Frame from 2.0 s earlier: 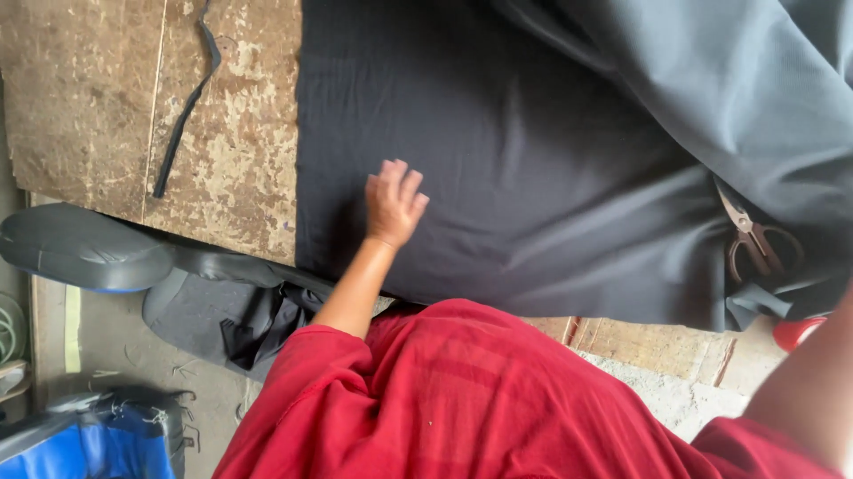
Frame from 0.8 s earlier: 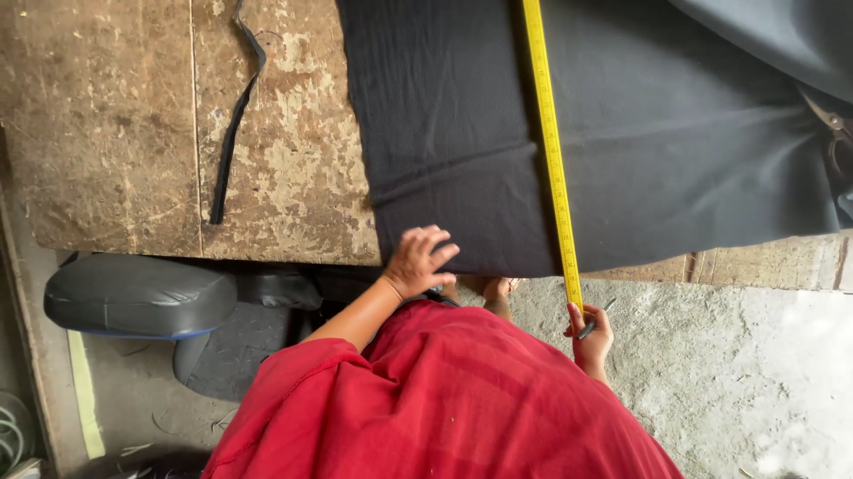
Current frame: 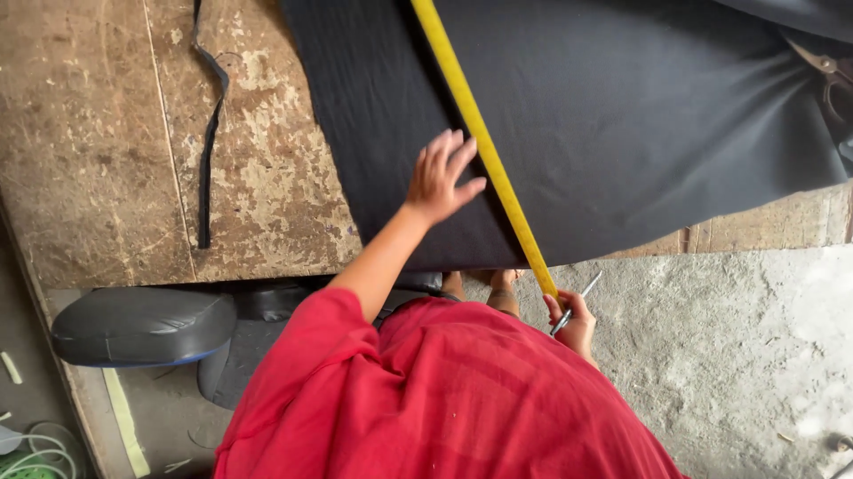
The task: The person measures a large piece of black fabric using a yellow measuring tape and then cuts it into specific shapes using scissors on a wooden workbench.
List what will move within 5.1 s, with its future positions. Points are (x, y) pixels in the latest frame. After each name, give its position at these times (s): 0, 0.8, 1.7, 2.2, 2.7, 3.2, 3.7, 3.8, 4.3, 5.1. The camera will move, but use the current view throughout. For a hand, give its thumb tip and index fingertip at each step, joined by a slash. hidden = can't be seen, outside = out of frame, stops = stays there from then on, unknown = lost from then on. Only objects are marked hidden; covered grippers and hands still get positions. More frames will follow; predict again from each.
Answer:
long yellow ruler: (482, 140) (502, 147) (499, 153) (502, 155) (503, 164) (503, 161) (494, 147) (493, 147) (498, 142) (493, 138)
silver and black pen: (574, 305) (571, 299) (562, 296) (564, 284) (560, 270) (558, 273) (559, 276) (559, 275) stops
left hand: (485, 187)/(473, 147) (498, 118)/(481, 69) (482, 102)/(470, 78) (484, 98)/(469, 80) (482, 99)/(462, 91) (486, 99)/(472, 75) (479, 97)/(474, 68) (479, 97)/(473, 67) (488, 98)/(484, 65) (481, 92)/(480, 61)
right hand: (544, 298)/(557, 292) (546, 293)/(551, 286) (538, 290)/(544, 284) (537, 277)/(543, 272) (532, 261)/(549, 268) (534, 264)/(552, 270) (534, 267)/(552, 272) (534, 267)/(551, 272) (532, 266)/(549, 273) (527, 264)/(544, 270)

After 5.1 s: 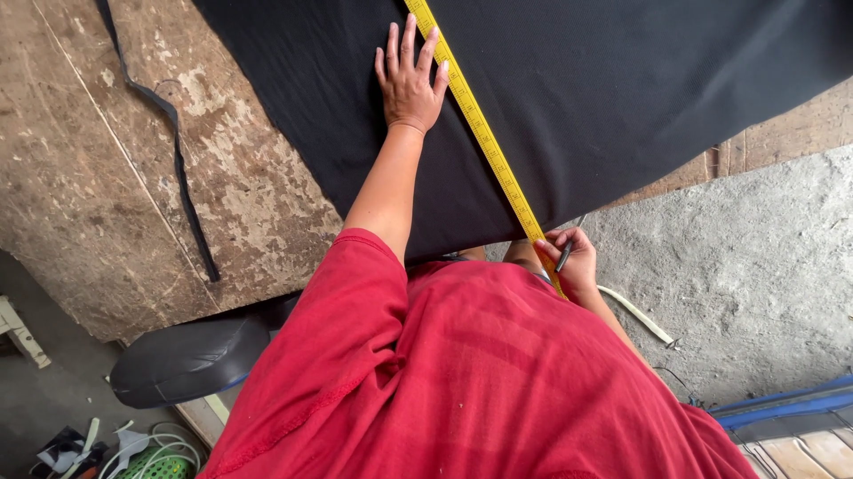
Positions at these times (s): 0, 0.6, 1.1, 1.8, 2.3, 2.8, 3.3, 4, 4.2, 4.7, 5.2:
long yellow ruler: (472, 113) (455, 81) (426, 29) (422, 22) (430, 32) (453, 65) (471, 96) (393, 164) (439, 173) (227, 234) (419, 127)
silver and black pen: (568, 247) (582, 252) outside outside (448, 7) (561, 214) (458, 49) (559, 256) (582, 303) (422, 258) (437, 129)
left hand: (446, 61)/(435, 25) (455, 66)/(436, 29) (451, 66)/(432, 29) (453, 71)/(436, 35) (454, 74)/(438, 35) (461, 74)/(442, 33) (461, 71)/(440, 44) (380, 156)/(348, 126) (367, 163)/(329, 137) (267, 271)/(275, 242) (469, 291)/(474, 288)
right hand: (538, 241)/(558, 244) (574, 237)/(581, 235) outside outside outside (540, 198)/(539, 202) (456, 50)/(471, 60) (540, 286)/(547, 279) (545, 286)/(560, 273) (396, 273)/(389, 257) (419, 162)/(412, 145)

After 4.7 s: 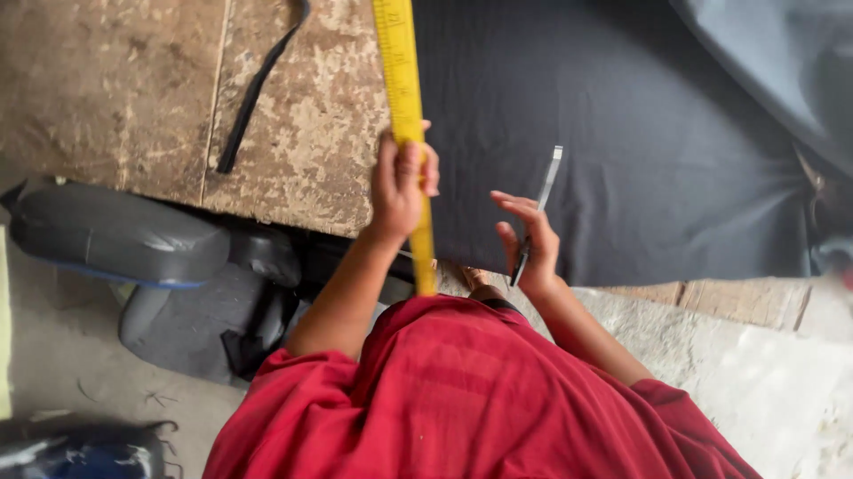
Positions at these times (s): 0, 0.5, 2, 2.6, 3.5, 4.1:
long yellow ruler: (404, 100) (507, 144) (488, 194) (484, 181) (480, 178) (483, 145)
silver and black pen: (537, 216) (556, 142) (519, 111) (513, 113) (509, 115) (510, 97)
large black fabric sheet: (613, 146) (613, 146) (540, 194) (543, 187) (537, 192) (588, 118)
left hand: (413, 151)/(429, 134) (474, 296)/(471, 299) (449, 284)/(453, 284) (486, 291)/(464, 286) (485, 297)/(471, 298) (482, 293)/(478, 296)
right hand: (503, 218)/(503, 203) (520, 160)/(528, 143) (495, 129)/(496, 120) (479, 148)/(493, 122) (475, 145)/(489, 119) (480, 141)/(490, 112)

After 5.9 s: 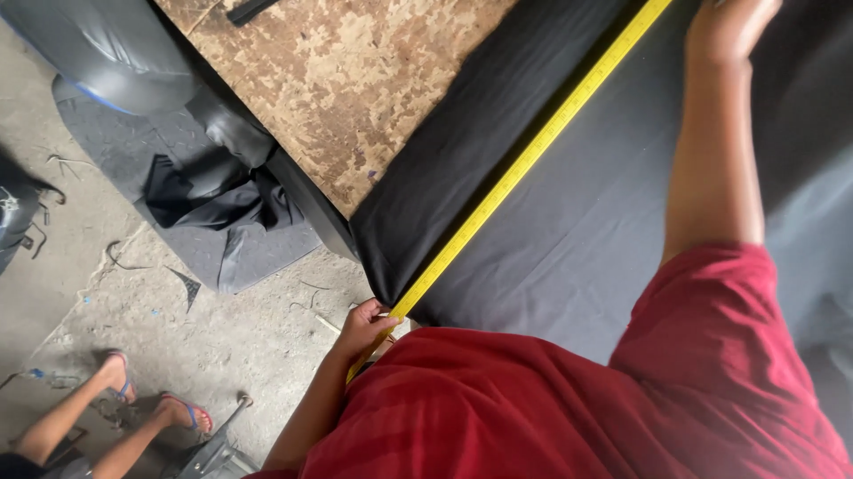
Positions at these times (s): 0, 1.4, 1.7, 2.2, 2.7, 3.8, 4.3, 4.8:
long yellow ruler: (546, 136) (541, 232) (533, 229) (532, 215) (504, 202) (498, 191) stops
silver and black pen: hidden (593, 219) (581, 213) (576, 209) (565, 170) (559, 157) (567, 162) (561, 156)
large black fabric sheet: (600, 186) (610, 241) (619, 241) (624, 237) (612, 229) stops
left hand: (399, 323)/(395, 314) (403, 303)/(400, 288) (402, 303)/(401, 298) (417, 324)/(414, 298) (408, 309)/(406, 292) (405, 307)/(401, 300) stops
right hand: (711, 2)/(705, 8) (541, 230)/(571, 213) (524, 236)/(561, 207) (518, 228)/(553, 204) (515, 189)/(543, 170) (510, 179)/(537, 157) (516, 183)/(544, 163) (510, 178)/(539, 158)

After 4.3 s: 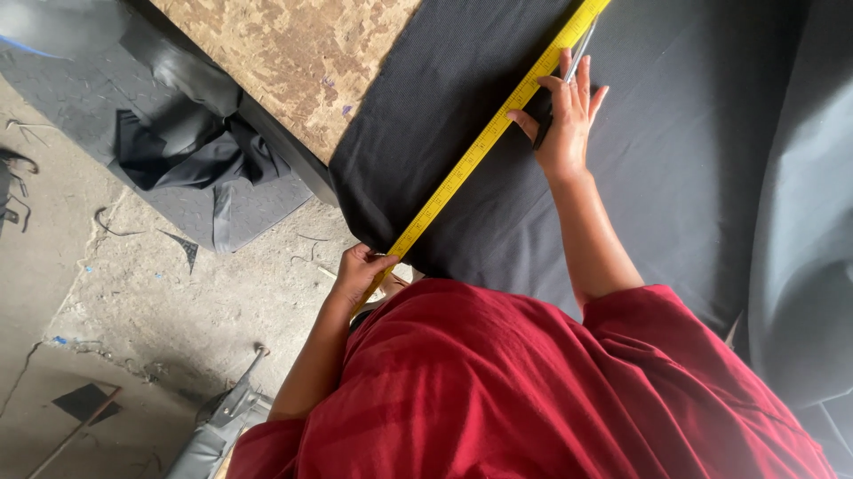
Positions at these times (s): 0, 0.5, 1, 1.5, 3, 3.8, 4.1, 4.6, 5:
long yellow ruler: (496, 128) (492, 123) (494, 121) (492, 120) (504, 106) (510, 97) (512, 91) (497, 217) (715, 310)
silver and black pen: (566, 80) (559, 72) (559, 73) (559, 72) hidden (526, 77) (542, 123) (572, 209) (701, 387)
large black fabric sheet: (620, 153) (615, 152) (613, 149) (611, 147) (592, 132) (616, 90) (610, 121) (582, 205) (582, 205)
left hand: (398, 259)/(392, 253) (397, 259)/(394, 251) (397, 256)/(383, 259) (397, 254)/(377, 261) (397, 256)/(390, 255) (397, 254)/(389, 260) (396, 255)/(392, 257) (315, 285)/(312, 284) (317, 147)/(280, 123)
right hand: (508, 110)/(540, 82) (502, 105)/(534, 77) (502, 104)/(535, 75) (502, 103)/(534, 74) outside (513, 95)/(492, 101) outside (556, 208)/(558, 201) (691, 370)/(691, 378)

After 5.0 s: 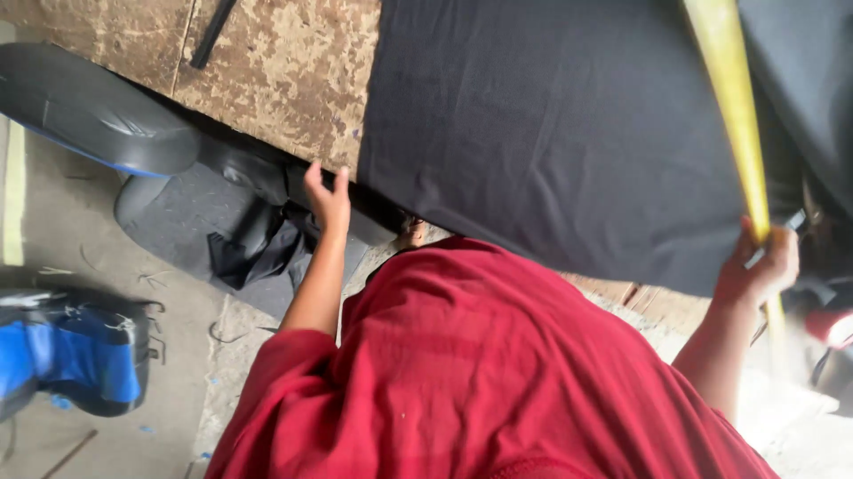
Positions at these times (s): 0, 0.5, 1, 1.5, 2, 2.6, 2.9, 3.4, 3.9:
long yellow ruler: (746, 160) (775, 248) (776, 218) (644, 232) (617, 254) (565, 166) stops
silver and black pen: (774, 238) (703, 314) (693, 314) (625, 322) (637, 335) (754, 193) (827, 126) outside (821, 195)
large black fabric sheet: (586, 133) (586, 133) (587, 141) (563, 159) (562, 139) (618, 62) (618, 62) (600, 23) (590, 60)
left hand: (340, 169)/(309, 162) (361, 182)/(323, 178) (361, 197)/(358, 204) (291, 209)/(287, 213) (247, 183)/(244, 186) (308, 52)/(303, 48) outside outside outside
right hand: (755, 227)/(759, 234) (704, 288)/(714, 306) (684, 296)/(700, 305) (613, 306)/(628, 312) (609, 311)/(626, 327) (704, 197)/(735, 186) (769, 137)/(806, 118) (802, 148)/(814, 141) (782, 217)/(789, 202)

